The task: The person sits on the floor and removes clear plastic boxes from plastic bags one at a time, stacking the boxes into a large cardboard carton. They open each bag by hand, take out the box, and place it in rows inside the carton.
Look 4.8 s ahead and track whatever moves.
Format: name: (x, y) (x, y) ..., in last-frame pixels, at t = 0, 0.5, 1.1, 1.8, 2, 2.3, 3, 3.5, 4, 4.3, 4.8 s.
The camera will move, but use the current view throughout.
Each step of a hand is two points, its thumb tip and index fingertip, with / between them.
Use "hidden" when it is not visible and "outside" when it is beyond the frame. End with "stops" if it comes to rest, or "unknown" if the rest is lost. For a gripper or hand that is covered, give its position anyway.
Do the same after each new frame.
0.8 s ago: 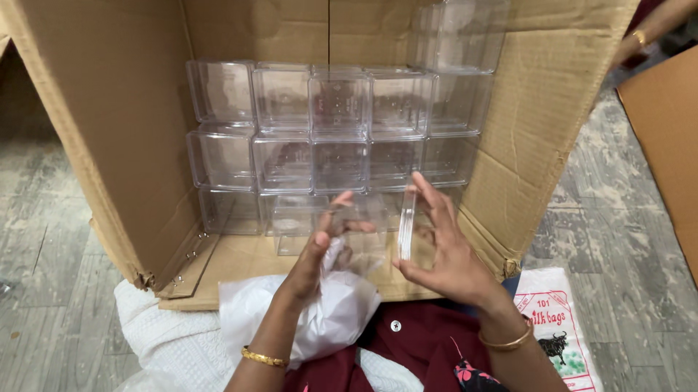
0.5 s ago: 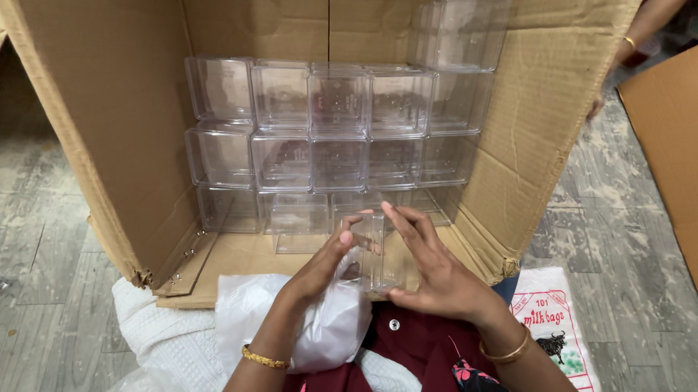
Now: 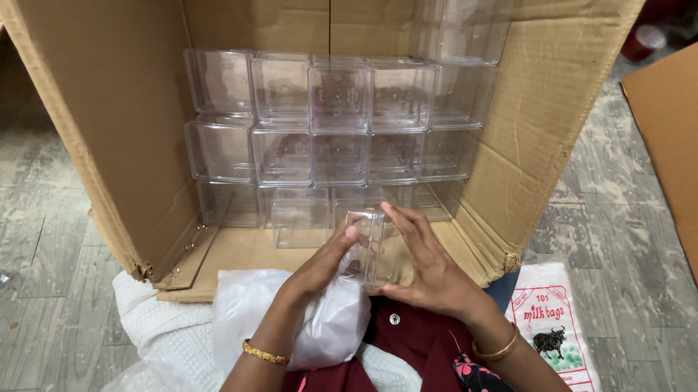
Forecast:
clear plastic box: (376, 247) (405, 216) (410, 212) (410, 212) (410, 212) (413, 215) (393, 253) (603, 263) hidden hidden hidden
bunch of white translucent plastic bags: (300, 318) (299, 304) (306, 297) (294, 299) (297, 291) (317, 295) (279, 291) (313, 291) (311, 291) (314, 290) (300, 305)
single clear plastic bag: hidden hidden (355, 291) (386, 294) (424, 264) (457, 245) (388, 280) (608, 265) hidden hidden hidden
single clear plastic bag: hidden hidden hidden hidden hidden hidden hidden hidden hidden (346, 268) (342, 288)
left hand: (353, 228)/(369, 215) (335, 212)/(324, 179) (348, 226)/(348, 218) (353, 220)/(349, 227) (378, 209)/(378, 197) (380, 214)/(385, 196) (353, 201)/(355, 195) (344, 221)/(351, 227) (342, 226)/(347, 225) (347, 218)/(351, 216) (322, 230)/(324, 241)
right hand: (381, 293)/(386, 206) (405, 225)/(452, 177) (371, 246)/(370, 242) (457, 229)/(442, 234) (447, 198)/(437, 186) (456, 226)/(453, 203) (397, 243)/(366, 239) (644, 269)/(632, 267) (601, 161)/(607, 147) (367, 240)/(365, 216) (390, 235)/(383, 246)

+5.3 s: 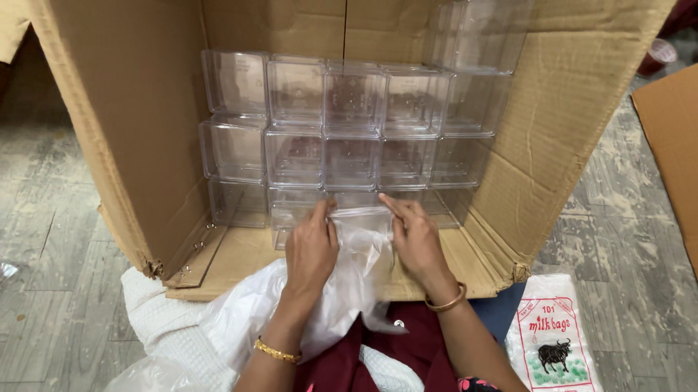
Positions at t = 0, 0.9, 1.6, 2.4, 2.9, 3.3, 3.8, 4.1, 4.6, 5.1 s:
clear plastic box: (359, 221) (313, 238) (387, 285) hidden hidden hidden hidden hidden hidden hidden
clear plastic box: (294, 218) (294, 218) (294, 218) (294, 218) (294, 218) (294, 218) (302, 218) (374, 218) (382, 243) (636, 239)
bunch of white translucent plastic bags: (278, 305) (237, 315) (287, 302) (311, 294) (310, 296) (298, 312) (250, 305) (289, 282) (293, 289) (323, 286)
single clear plastic bag: (358, 267) (317, 273) (382, 307) hidden hidden hidden hidden hidden hidden hidden
single clear plastic bag: hidden hidden hidden hidden (337, 277) (325, 293) (316, 259) (373, 242) (378, 265) (641, 234)
left hand: (330, 214)/(332, 200) (278, 205)/(277, 200) (324, 206)/(322, 198) (325, 227)/(336, 227) (330, 223)/(336, 230) (297, 236)/(299, 248) (278, 197)/(274, 189) (341, 188)/(348, 183) (354, 193)/(360, 192) (354, 227)/(354, 207)
right hand: (396, 217)/(383, 198) (363, 215)/(358, 213) (421, 282)/(396, 272) (644, 167)/(658, 154) (361, 237)/(361, 231) (387, 235)/(379, 260) (345, 212)/(334, 191) (410, 179)/(401, 176) (404, 221)/(383, 221) (664, 244)/(651, 237)

